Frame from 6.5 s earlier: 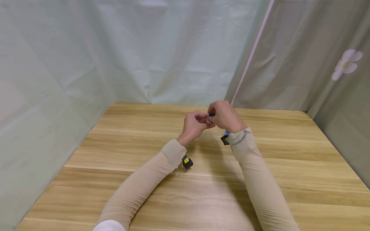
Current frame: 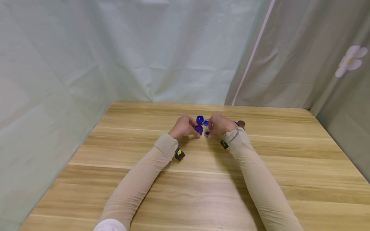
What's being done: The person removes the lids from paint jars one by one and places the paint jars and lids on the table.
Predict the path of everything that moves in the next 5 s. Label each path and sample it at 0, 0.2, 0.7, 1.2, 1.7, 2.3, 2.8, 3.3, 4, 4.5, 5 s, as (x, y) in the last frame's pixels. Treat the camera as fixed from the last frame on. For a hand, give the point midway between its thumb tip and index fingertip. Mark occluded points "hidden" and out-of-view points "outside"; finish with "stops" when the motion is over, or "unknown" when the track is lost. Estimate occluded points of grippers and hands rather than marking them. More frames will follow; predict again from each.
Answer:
clear lid with purple paint: (208, 133) (207, 134) (207, 131) (207, 130) stops
left hand: (193, 132) (192, 133) (191, 132) (189, 127) (192, 125) stops
right hand: (203, 134) (203, 134) (203, 135) (203, 133) (202, 131) (202, 132) (200, 126) stops

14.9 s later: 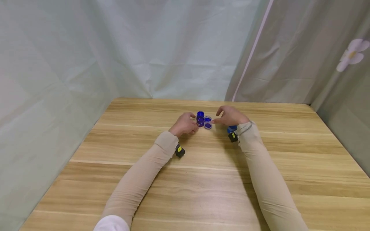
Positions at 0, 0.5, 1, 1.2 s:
left hand: (190, 123) (188, 119) (192, 116) (194, 115)
right hand: (208, 118) (222, 123) (225, 127) (222, 126)

